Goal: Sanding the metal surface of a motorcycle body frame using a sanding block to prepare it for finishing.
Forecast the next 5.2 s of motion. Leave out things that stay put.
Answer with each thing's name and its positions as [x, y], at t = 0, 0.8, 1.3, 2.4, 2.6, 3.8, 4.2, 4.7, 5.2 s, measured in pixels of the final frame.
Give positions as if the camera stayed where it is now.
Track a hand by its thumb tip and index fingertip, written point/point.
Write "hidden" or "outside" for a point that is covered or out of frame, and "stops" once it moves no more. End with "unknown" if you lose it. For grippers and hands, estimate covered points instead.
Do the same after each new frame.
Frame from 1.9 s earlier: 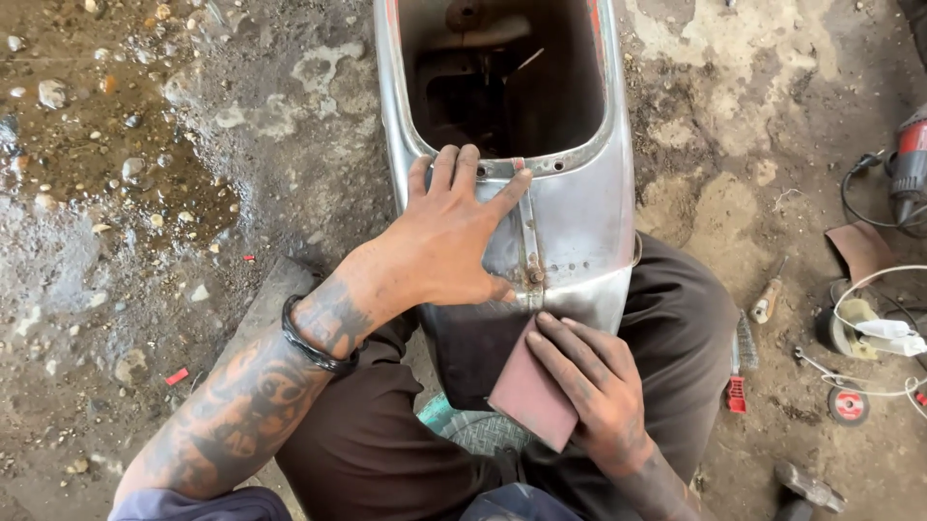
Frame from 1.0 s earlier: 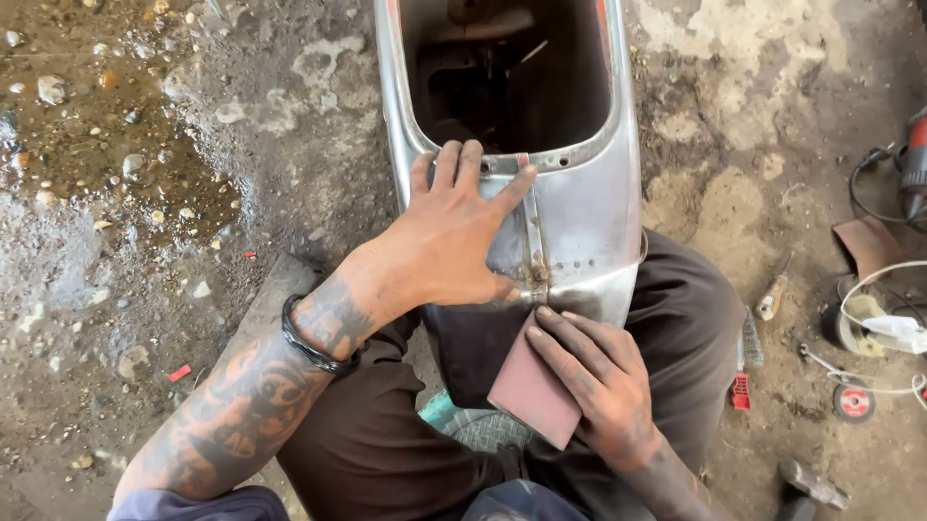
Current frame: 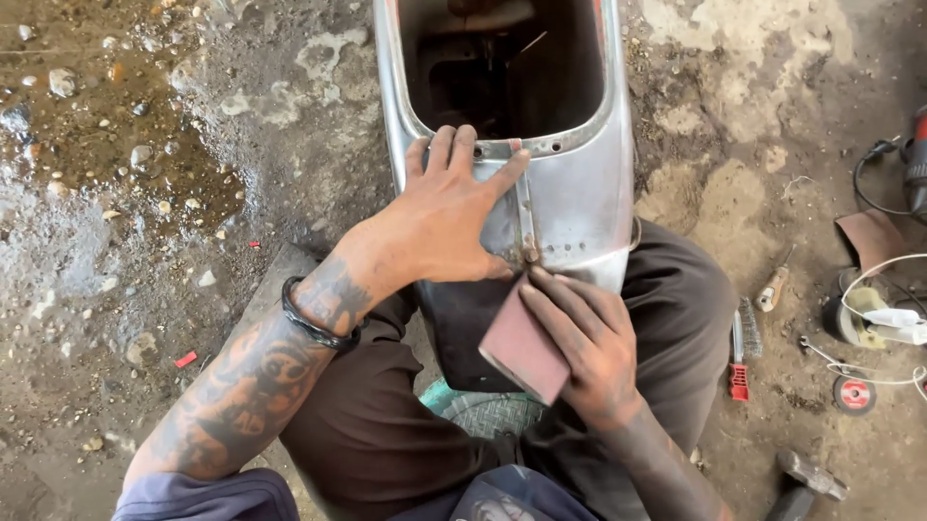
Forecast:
folded reddish sandpaper: [527, 342] [697, 364] [705, 362] [687, 358] stops
left hand: [504, 270]/[519, 149] [542, 272]/[512, 206] [562, 383]/[584, 346] [525, 342]/[522, 285] [527, 342]/[524, 285] [553, 346]/[551, 284] [546, 330]/[546, 270] [526, 302]/[525, 266] [533, 277]/[532, 245]
right hand: [527, 339]/[527, 285] [664, 342]/[688, 328] [674, 338]/[694, 325] [661, 334]/[679, 318] stops

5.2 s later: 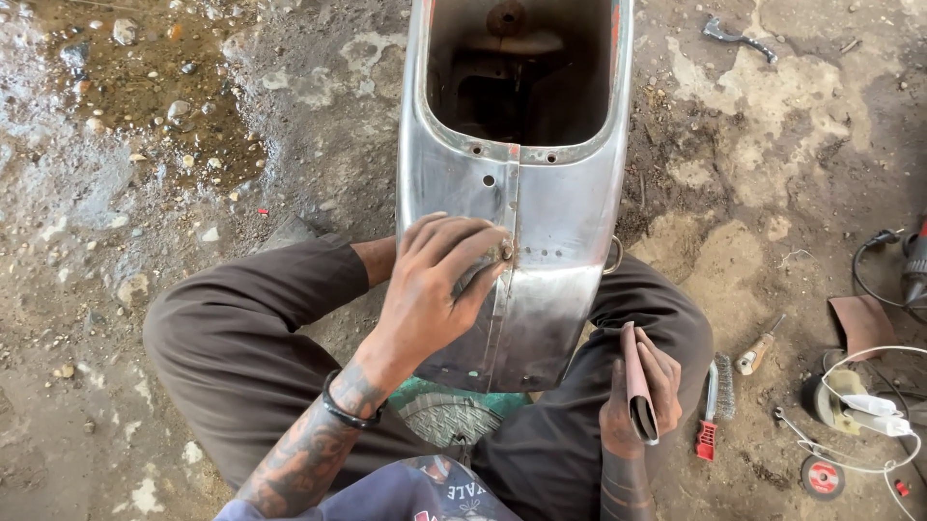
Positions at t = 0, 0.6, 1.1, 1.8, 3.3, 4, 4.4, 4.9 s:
folded reddish sandpaper: [637, 382] [510, 366] [494, 354] [501, 355] [532, 379] [482, 449] [450, 427] [432, 399]
left hand: [502, 267]/[504, 235] [476, 329]/[472, 266] [469, 378]/[484, 326] [474, 376]/[487, 332] [458, 368]/[482, 324] [468, 458]/[482, 396] [418, 434]/[454, 391] [397, 405]/[427, 359]
right hand: [615, 358]/[636, 346] [510, 352]/[511, 325] [501, 344]/[504, 319] [502, 349]/[507, 312] [513, 372]/[532, 337] [481, 433]/[484, 402] [488, 472]/[479, 402] [474, 380]/[482, 362]

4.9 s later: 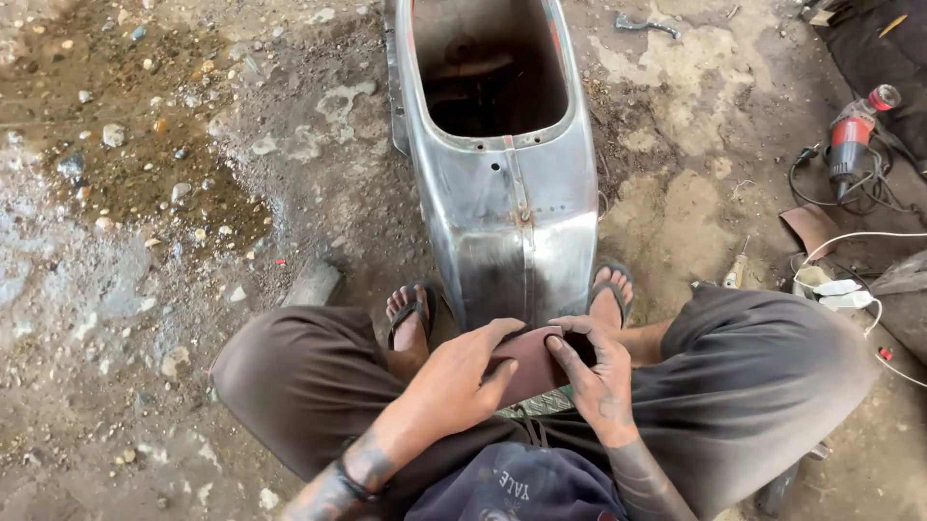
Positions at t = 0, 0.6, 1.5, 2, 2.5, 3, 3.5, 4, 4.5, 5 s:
folded reddish sandpaper: [527, 365] [522, 298] stops
left hand: [507, 372]/[519, 327] [502, 306]/[514, 259] [508, 279]/[539, 261] [506, 281]/[537, 264] [504, 273]/[529, 262] stops
right hand: [554, 342]/[554, 325] [545, 271]/[558, 263] [558, 307]/[550, 267] [545, 301]/[543, 273] [543, 305]/[544, 278] [544, 298]/[542, 270] [544, 307]/[543, 275] [546, 303]/[544, 272] [543, 297]/[543, 261] [544, 309]/[544, 270]

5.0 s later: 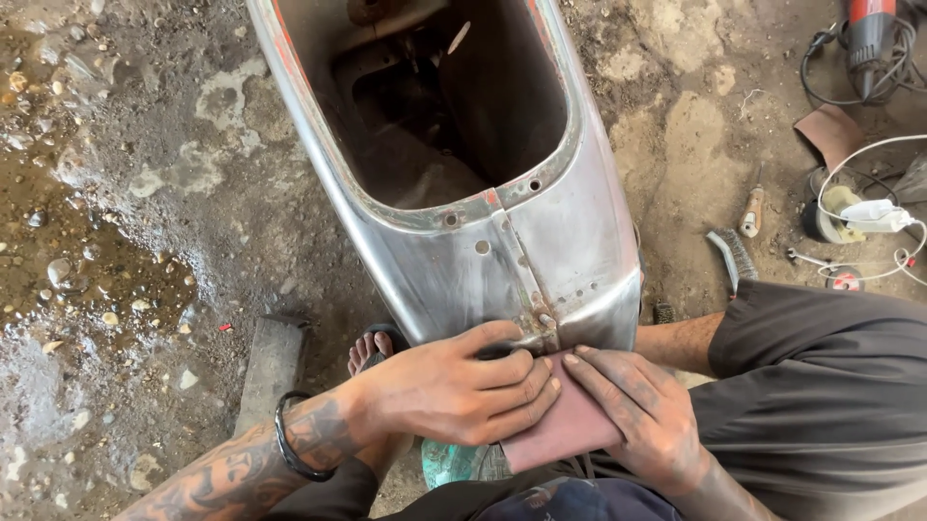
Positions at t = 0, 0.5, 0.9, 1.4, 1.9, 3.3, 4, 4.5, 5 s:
folded reddish sandpaper: [561, 414] [557, 413] [558, 411] [553, 414] [566, 397] stops
left hand: [525, 391]/[555, 381] [519, 390]/[552, 373] [520, 390]/[553, 378] [515, 393]/[548, 381] [514, 395]/[544, 376] [511, 400]/[546, 376] [514, 389]/[545, 364] stops

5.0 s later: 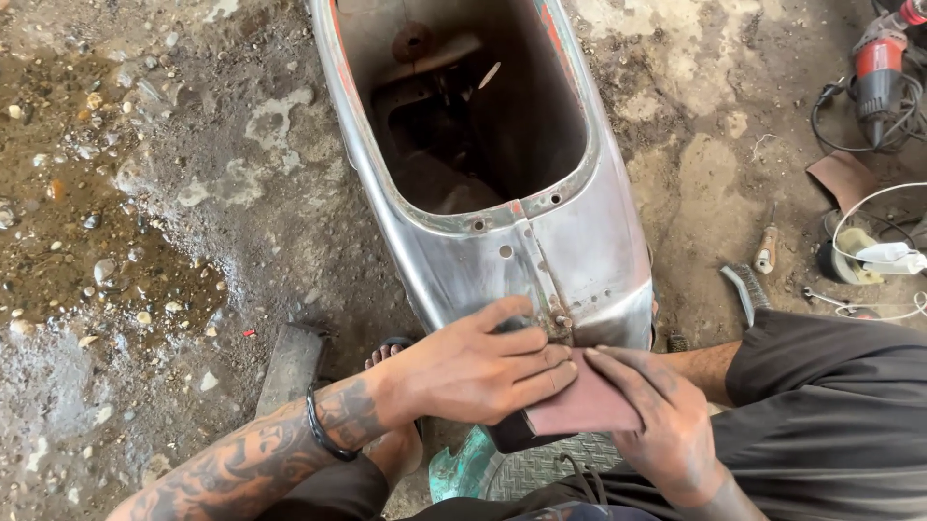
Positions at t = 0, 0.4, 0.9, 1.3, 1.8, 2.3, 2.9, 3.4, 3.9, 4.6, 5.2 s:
left hand: [543, 381]/[573, 362] [542, 377]/[572, 358] [540, 376]/[569, 359] [538, 379]/[566, 363] [530, 363]/[562, 348] [538, 378]/[567, 362] [537, 381]/[567, 361] [535, 376]/[566, 358] [537, 380]/[566, 360] [538, 372]/[566, 355] [539, 370]/[566, 357]

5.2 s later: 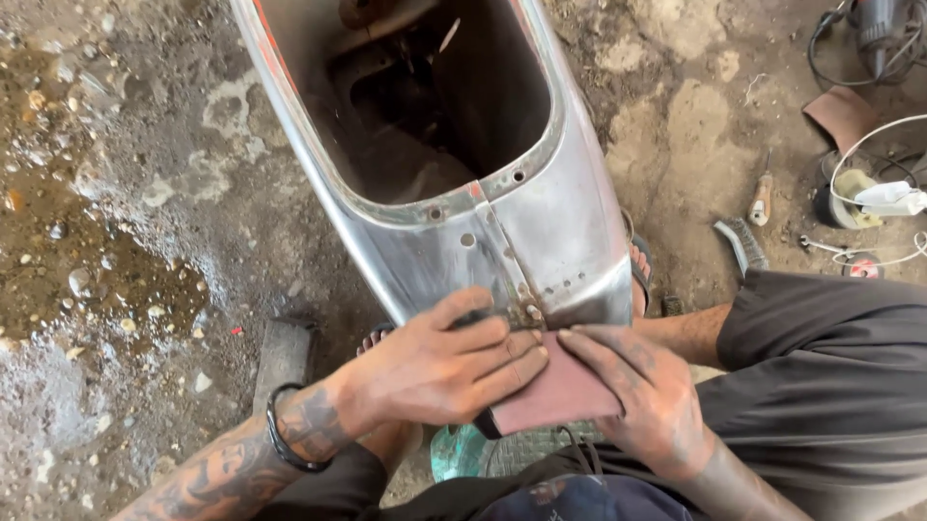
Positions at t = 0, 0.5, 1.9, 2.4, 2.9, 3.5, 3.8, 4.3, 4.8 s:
folded reddish sandpaper: [556, 386] [557, 384] [560, 391] [557, 384] [554, 378] [556, 380] [551, 378] [558, 429] [595, 473]
left hand: [516, 362]/[545, 347] [519, 359]/[546, 345] [512, 370]/[545, 349] [519, 358]/[547, 342] [505, 352]/[539, 331] [507, 353]/[538, 336] [503, 351]/[537, 333] [511, 411]/[544, 396] [560, 476]/[563, 459]
right hand: [578, 385]/[569, 335] [589, 397]/[573, 332] [584, 398]/[571, 342] [580, 392]/[570, 332] [582, 387]/[568, 324] [578, 386]/[567, 329] [580, 377]/[564, 324] [570, 406]/[562, 370] [589, 465]/[574, 435]

